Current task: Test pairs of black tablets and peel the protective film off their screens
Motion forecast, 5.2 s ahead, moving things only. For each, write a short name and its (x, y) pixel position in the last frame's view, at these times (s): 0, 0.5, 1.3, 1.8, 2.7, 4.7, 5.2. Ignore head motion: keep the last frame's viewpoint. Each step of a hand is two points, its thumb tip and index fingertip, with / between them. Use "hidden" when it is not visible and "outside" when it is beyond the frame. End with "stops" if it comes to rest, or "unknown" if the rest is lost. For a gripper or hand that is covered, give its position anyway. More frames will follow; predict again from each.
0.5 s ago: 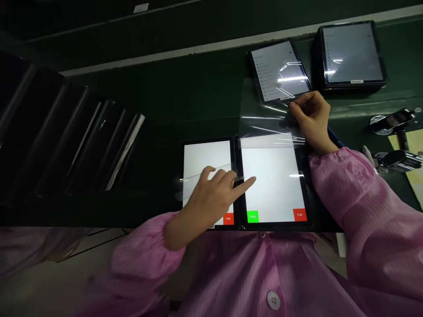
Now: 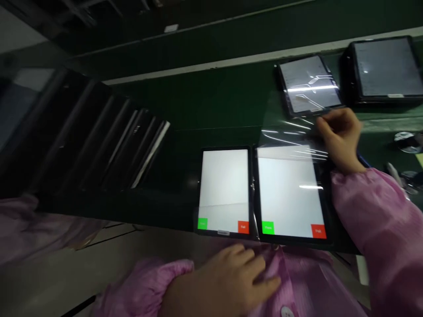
clear protective film: (292, 125) (288, 194) stops
clear protective film: (224, 191) (224, 191) (219, 176) (228, 122) (225, 192) stops
left hand: (263, 284)/(275, 274) (140, 269)/(168, 255) (192, 153)/(205, 141) (210, 245)/(194, 199) (201, 224)/(196, 192) unknown
right hand: (314, 118)/(327, 124) (282, 222)/(265, 228) (228, 164)/(228, 170) (232, 117)/(254, 116) (263, 253)/(253, 240) (348, 190)/(338, 186) (345, 186)/(339, 183)

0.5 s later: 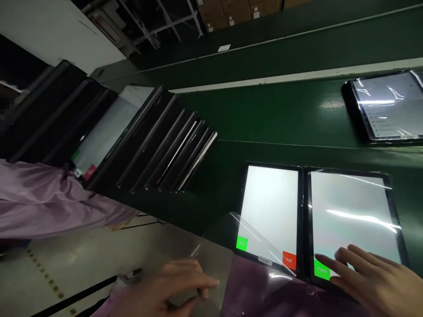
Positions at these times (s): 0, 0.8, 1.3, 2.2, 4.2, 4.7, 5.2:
clear protective film: (270, 216) (262, 192) (283, 139) (269, 213) stops
left hand: (186, 279)/(216, 275) (241, 166)/(248, 153) (245, 267)/(229, 210) (241, 242)/(232, 204) unknown
right hand: (343, 267)/(316, 267) (277, 183)/(276, 190) (301, 139)/(321, 139) (328, 306)/(306, 281) outside outside (410, 301)/(382, 289)

